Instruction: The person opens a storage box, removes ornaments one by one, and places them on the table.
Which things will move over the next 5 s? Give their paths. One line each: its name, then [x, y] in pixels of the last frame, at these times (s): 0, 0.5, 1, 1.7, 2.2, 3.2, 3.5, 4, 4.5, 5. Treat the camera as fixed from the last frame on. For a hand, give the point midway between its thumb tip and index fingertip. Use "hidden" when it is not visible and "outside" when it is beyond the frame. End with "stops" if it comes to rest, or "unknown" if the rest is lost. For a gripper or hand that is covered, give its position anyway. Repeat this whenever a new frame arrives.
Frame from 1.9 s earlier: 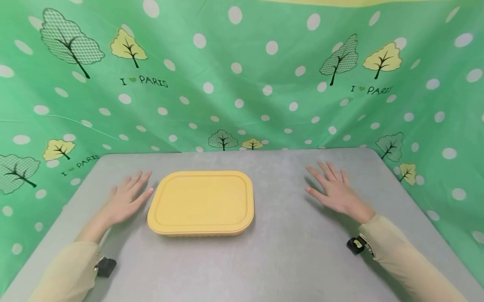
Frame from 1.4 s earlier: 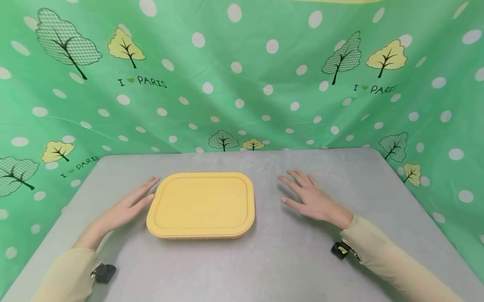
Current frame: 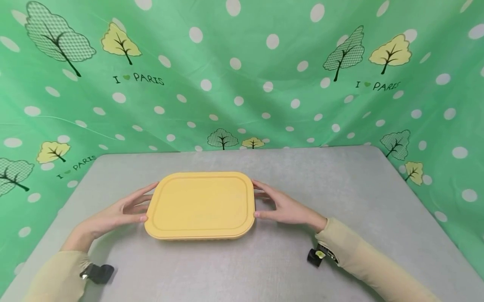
yellow plastic lid: [200, 204] [200, 203] [200, 201] [199, 197] [202, 180] [209, 152] [210, 149] [211, 145] [213, 155] [214, 164]
left hand: [146, 202] [146, 204] [145, 201] [143, 195] [146, 179] [160, 151] [160, 148] [161, 145] [168, 157] [170, 166]
right hand: [249, 197] [249, 198] [249, 197] [249, 192] [250, 177] [251, 151] [251, 148] [250, 143] [250, 156] [249, 163]

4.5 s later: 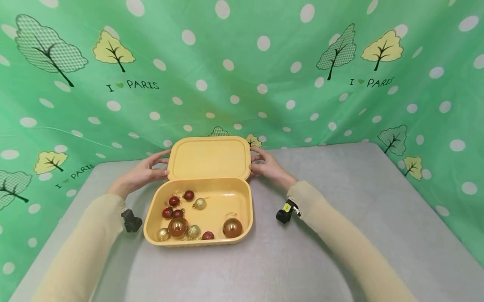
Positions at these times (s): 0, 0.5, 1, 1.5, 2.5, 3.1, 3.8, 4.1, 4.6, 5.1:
yellow plastic lid: [209, 159] [210, 168] stops
large shiny gold ball ornament: [232, 228] [232, 228] [232, 228] [232, 228] [232, 228] [230, 235] [219, 229] [216, 221] [223, 193] [239, 181]
left hand: [164, 162] [167, 171] [163, 178] [151, 187] [149, 210] [151, 213] stops
right hand: [247, 158] [246, 165] [245, 171] [249, 175] [228, 197] [220, 234] [214, 228] [210, 219] [217, 188] [233, 182]

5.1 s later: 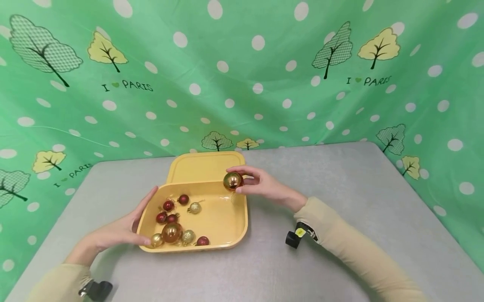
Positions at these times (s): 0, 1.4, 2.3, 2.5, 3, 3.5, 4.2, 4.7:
large shiny gold ball ornament: [233, 181] [261, 164] stops
right hand: [228, 182] [259, 161] [262, 155] [263, 151] [245, 159] [220, 190] [200, 212] [196, 241]

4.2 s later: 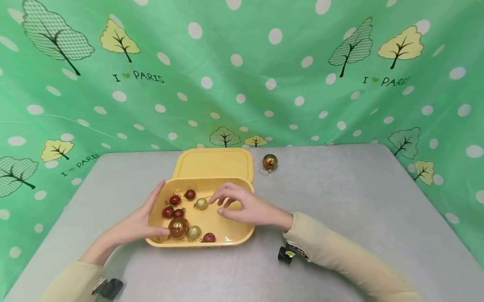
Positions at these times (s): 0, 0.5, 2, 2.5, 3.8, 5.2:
small red ball ornament: [209, 238] [209, 238] [204, 216] [220, 200] [284, 171] [280, 163]
right hand: [210, 209] [205, 238] [201, 219] [214, 203] [281, 173] [279, 163]

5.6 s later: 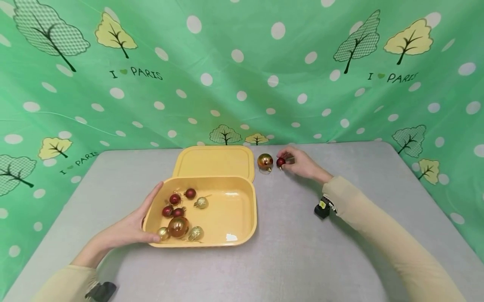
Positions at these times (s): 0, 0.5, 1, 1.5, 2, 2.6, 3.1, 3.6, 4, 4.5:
right hand: [279, 163] [277, 163] [280, 161] [273, 161] [253, 175] [228, 196] [206, 212] [196, 232] [190, 239] [188, 234]

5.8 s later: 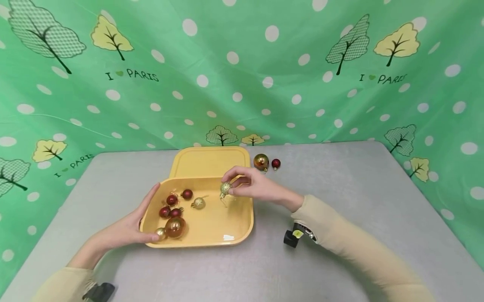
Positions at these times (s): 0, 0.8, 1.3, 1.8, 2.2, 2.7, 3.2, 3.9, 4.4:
small glittery gold ball ornament: [225, 188] [271, 171] [286, 163] stops
right hand: [224, 189] [268, 172] [284, 164] [284, 159] [283, 162] [282, 162] [281, 163] [284, 158] [275, 155]

